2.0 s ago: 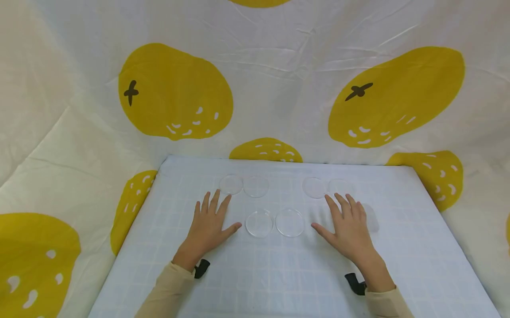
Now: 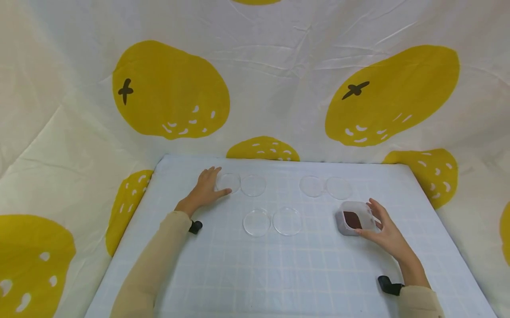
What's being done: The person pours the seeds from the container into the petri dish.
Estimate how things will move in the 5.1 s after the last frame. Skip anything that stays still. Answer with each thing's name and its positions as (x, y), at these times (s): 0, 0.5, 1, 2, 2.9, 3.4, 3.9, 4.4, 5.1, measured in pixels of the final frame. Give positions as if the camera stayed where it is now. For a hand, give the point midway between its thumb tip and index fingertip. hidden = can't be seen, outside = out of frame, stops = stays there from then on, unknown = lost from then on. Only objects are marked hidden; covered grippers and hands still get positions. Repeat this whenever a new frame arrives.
clear square seed container: (355, 217) (355, 216) (355, 217) (350, 209) (305, 189) (286, 179) (270, 172) (259, 169) (247, 167)
right hand: (366, 215) (363, 215) (362, 217) (355, 209) (309, 189) (289, 179) (271, 172) (260, 167) (248, 166)

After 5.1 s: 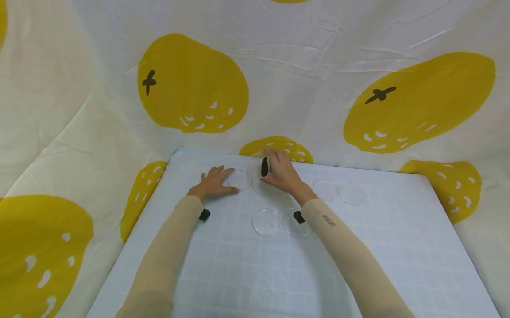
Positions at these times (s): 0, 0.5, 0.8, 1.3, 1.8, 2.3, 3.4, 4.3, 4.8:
clear square seed container: (262, 166) (259, 166) (257, 166) (253, 166) stops
right hand: (262, 165) (258, 166) (256, 165) (253, 163) (251, 163) stops

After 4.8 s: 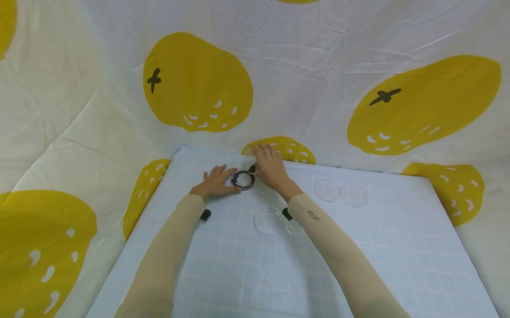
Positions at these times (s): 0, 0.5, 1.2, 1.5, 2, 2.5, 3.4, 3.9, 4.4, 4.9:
clear square seed container: (253, 163) (254, 160) (259, 163) (264, 168) (289, 183) (324, 191) (381, 216) (388, 221) stops
right hand: (253, 159) (255, 158) (260, 159) (266, 164) (292, 177) (330, 190) (389, 216) (398, 221) (400, 222) (403, 223)

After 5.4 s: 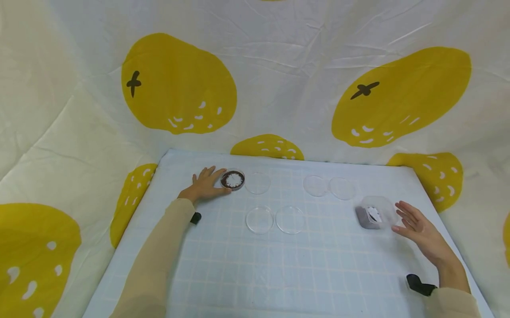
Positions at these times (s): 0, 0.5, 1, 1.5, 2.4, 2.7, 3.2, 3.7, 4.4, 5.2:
right hand: (400, 214) (384, 202) (342, 187) (301, 173) (266, 177) (262, 181) (261, 183) (260, 183) (258, 180) (251, 174)

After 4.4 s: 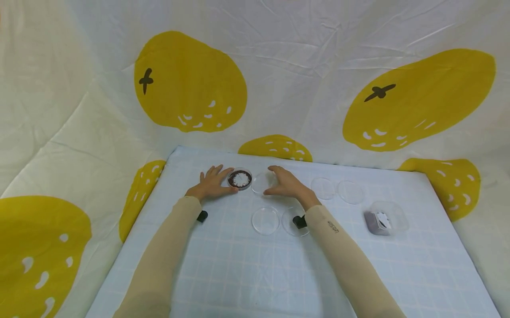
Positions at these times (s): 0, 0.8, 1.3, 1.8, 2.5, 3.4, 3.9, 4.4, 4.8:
clear petri dish lid: (264, 183) (259, 177) (250, 173) (243, 173) (238, 174) stops
right hand: (265, 181) (259, 174) (251, 171) (242, 171) (235, 174) (232, 175) (232, 176) (234, 175) (244, 173)

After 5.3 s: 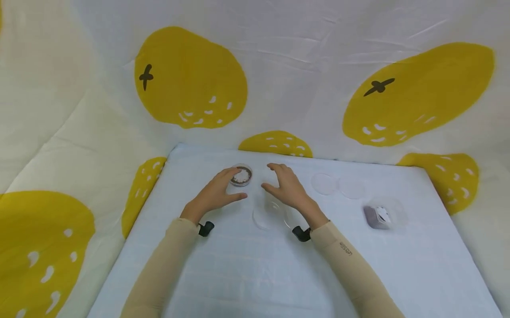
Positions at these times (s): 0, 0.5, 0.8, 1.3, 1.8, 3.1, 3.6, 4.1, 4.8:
left hand: (243, 183) (254, 198) (262, 207) (278, 203) (306, 188) (322, 178) stops
right hand: (264, 176) (296, 200) (307, 209) (336, 212) (375, 212) (399, 214) unknown

